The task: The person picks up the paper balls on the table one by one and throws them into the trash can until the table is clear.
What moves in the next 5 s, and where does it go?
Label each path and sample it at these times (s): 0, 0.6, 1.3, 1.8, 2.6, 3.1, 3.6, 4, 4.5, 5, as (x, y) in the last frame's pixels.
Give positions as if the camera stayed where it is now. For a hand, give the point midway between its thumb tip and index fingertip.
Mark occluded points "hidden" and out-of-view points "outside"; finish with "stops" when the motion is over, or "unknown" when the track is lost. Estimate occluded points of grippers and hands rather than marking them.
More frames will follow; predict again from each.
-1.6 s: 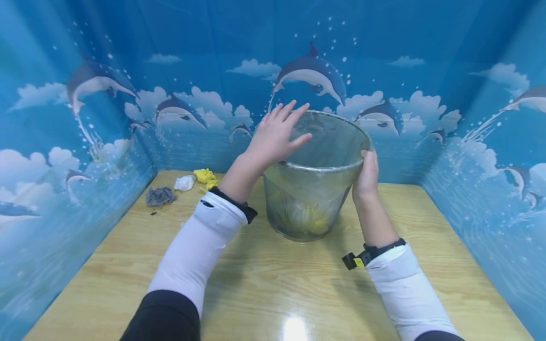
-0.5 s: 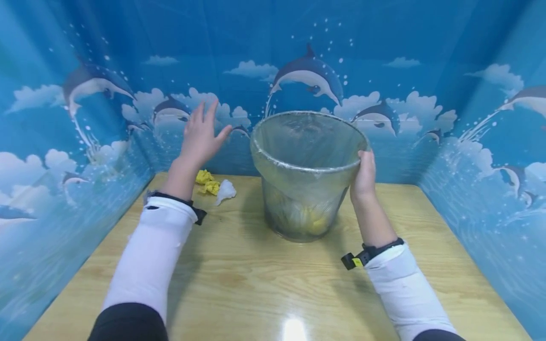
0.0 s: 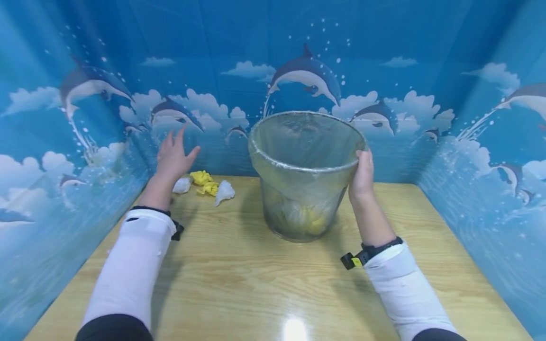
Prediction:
gray crumpled paper ball: (154, 200) (154, 200) (166, 195) (166, 197) (170, 198) (174, 199) (176, 201) (179, 203) (178, 201) (178, 189)
left hand: (188, 136) (168, 157) (164, 192) (163, 199) (165, 201) (172, 203) (171, 205) (174, 205) (172, 204) (172, 192)

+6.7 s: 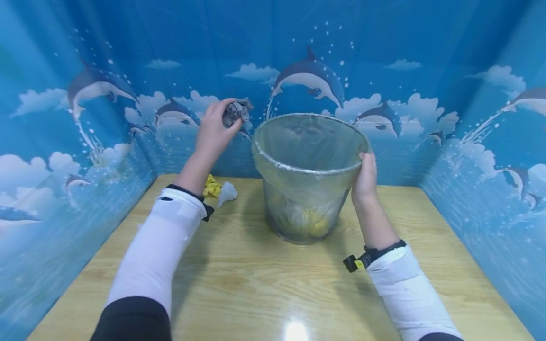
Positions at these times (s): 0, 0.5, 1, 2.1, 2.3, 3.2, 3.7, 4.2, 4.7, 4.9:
gray crumpled paper ball: (237, 114) (276, 109) (299, 117) hidden hidden hidden hidden hidden hidden hidden
left hand: (237, 109) (276, 107) (300, 113) (307, 115) (302, 113) unknown

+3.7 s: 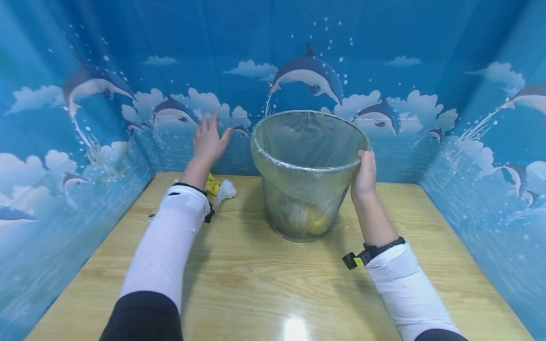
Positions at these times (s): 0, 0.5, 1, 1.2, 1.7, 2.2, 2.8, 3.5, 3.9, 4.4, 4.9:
white crumpled paper ball: (226, 190) (226, 190) (226, 190) (226, 190) (231, 188) (233, 191) (235, 194) (236, 195) (235, 194) (230, 189) (229, 177)
left hand: (221, 120) (219, 143) (223, 166) (224, 172) (230, 185) (233, 190) (235, 194) (237, 195) (235, 194) (231, 188) (231, 175)

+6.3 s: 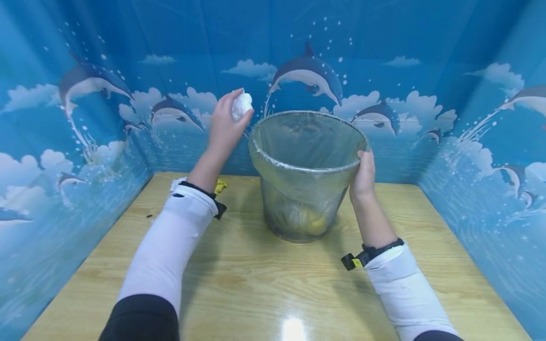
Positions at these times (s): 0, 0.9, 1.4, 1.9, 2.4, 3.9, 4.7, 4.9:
white crumpled paper ball: (241, 105) (296, 118) (307, 126) (314, 144) hidden hidden hidden hidden
left hand: (246, 99) (303, 115) (316, 124) (322, 133) (316, 122) unknown

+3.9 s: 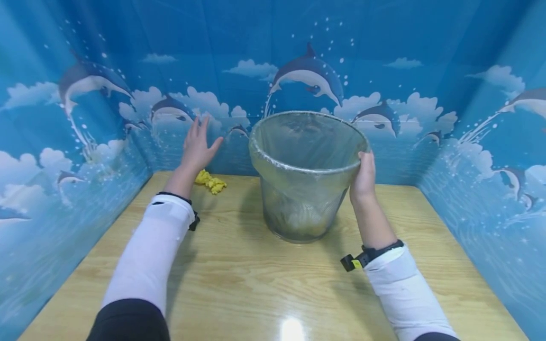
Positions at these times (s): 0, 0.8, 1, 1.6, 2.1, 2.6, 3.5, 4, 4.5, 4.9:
yellow crumpled paper ball: (216, 186) (216, 186) (216, 186) (223, 185) (241, 190) (247, 192) (239, 180) (233, 163) (226, 140) (224, 113)

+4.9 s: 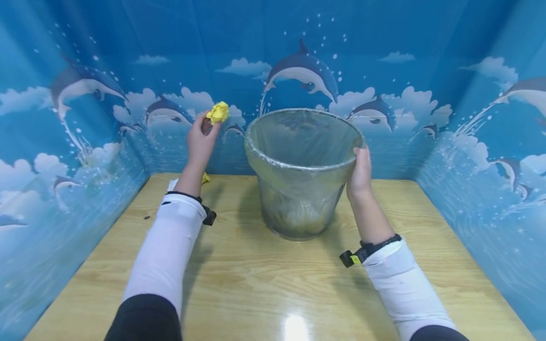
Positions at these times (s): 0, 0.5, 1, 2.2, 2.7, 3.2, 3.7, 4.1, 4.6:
yellow crumpled paper ball: (218, 113) (253, 99) (288, 117) (297, 161) (280, 201) stops
left hand: (215, 116) (248, 102) (281, 118) (290, 117) unknown

